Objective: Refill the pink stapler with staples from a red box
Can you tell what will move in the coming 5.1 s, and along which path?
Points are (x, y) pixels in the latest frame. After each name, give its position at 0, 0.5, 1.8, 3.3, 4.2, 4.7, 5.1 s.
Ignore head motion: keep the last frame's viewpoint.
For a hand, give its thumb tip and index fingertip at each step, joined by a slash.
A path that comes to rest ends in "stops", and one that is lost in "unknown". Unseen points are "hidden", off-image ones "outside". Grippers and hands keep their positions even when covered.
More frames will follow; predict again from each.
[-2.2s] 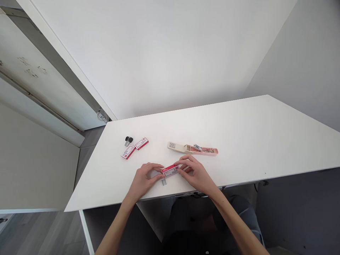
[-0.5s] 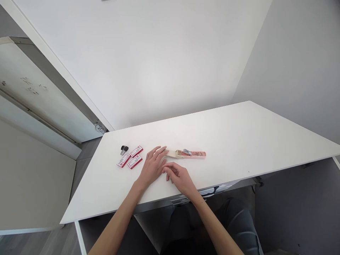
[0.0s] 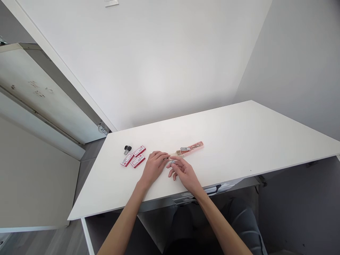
strip of staples: (171, 164) (190, 148) (186, 147) (186, 149) (187, 150) (188, 150) hidden
right hand: (172, 163)/(169, 159) (189, 149)/(189, 147) (186, 147)/(186, 147) (190, 147)/(186, 151) stops

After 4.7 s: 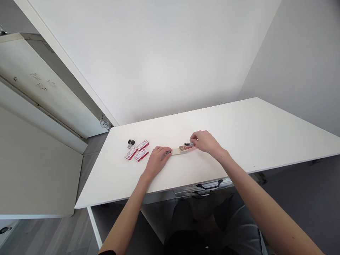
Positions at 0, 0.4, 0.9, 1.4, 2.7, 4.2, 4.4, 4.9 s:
pink stapler: (183, 149) (183, 150) (183, 149) (186, 147) (205, 141) (191, 145) stops
red and white staple box: (141, 154) (141, 154) (141, 154) (141, 154) hidden (187, 148) (185, 153) (185, 153)
red and white staple box: (143, 145) (143, 145) (143, 145) (143, 145) (143, 145) (143, 145) (143, 145) (156, 147)
left hand: (170, 154)/(173, 152) (171, 153)/(173, 152) (171, 153)/(173, 151) (171, 155)/(173, 151) (157, 159)/(153, 150) (187, 158)/(181, 140) (180, 156)/(176, 142) (158, 155)/(156, 145)
right hand: (195, 141)/(192, 144) (194, 142)/(190, 145) (195, 140)/(192, 142) (202, 139)/(201, 137) (204, 146)/(206, 135) (195, 154)/(194, 151) (199, 150)/(197, 151) (201, 148)/(200, 153)

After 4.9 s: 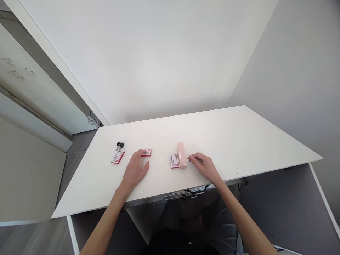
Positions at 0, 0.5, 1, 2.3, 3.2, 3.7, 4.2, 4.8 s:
red and white staple box: (146, 152) (149, 158) (152, 160) (174, 164) stops
red and white staple box: (118, 157) (118, 157) (118, 157) (128, 156) (158, 163) (172, 157) stops
black binder clips: (120, 146) (120, 146) (120, 146) (120, 146) (120, 146) (120, 146) (133, 143) (150, 139)
left hand: (147, 161)/(145, 151) (151, 164)/(150, 159) (154, 166)/(149, 153) (131, 162)/(130, 153) (158, 170)/(157, 157) (172, 164)/(170, 149) (135, 144)/(127, 136) (145, 148)/(143, 136)

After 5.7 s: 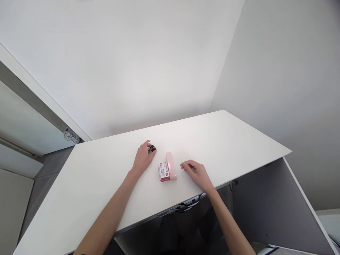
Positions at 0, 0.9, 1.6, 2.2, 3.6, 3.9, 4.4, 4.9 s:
pink stapler: (171, 166) (171, 166) (171, 166) (171, 166) (171, 166) (175, 166) (200, 147) (227, 138)
black binder clips: (152, 149) (159, 156) (161, 157) (162, 159) (166, 159) stops
left hand: (155, 150)/(152, 141) (160, 156)/(163, 154) (157, 159)/(166, 156) (161, 158)/(166, 159) (146, 149)/(148, 144) stops
right hand: (184, 163)/(182, 169) (184, 163)/(182, 168) (185, 163)/(183, 168) (186, 163)/(184, 167) (143, 185)/(144, 172) (159, 178)/(155, 169) (189, 156)/(183, 154) (214, 144)/(213, 145)

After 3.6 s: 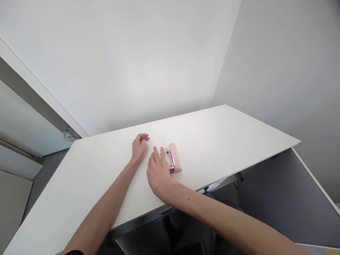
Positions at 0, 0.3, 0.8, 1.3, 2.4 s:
pink stapler: (175, 157) (176, 156) (203, 136) (231, 127) (235, 131)
right hand: (143, 178)/(144, 165) (160, 172)/(155, 163) (191, 148)/(185, 146) (217, 134)/(215, 136) (195, 143)/(194, 136)

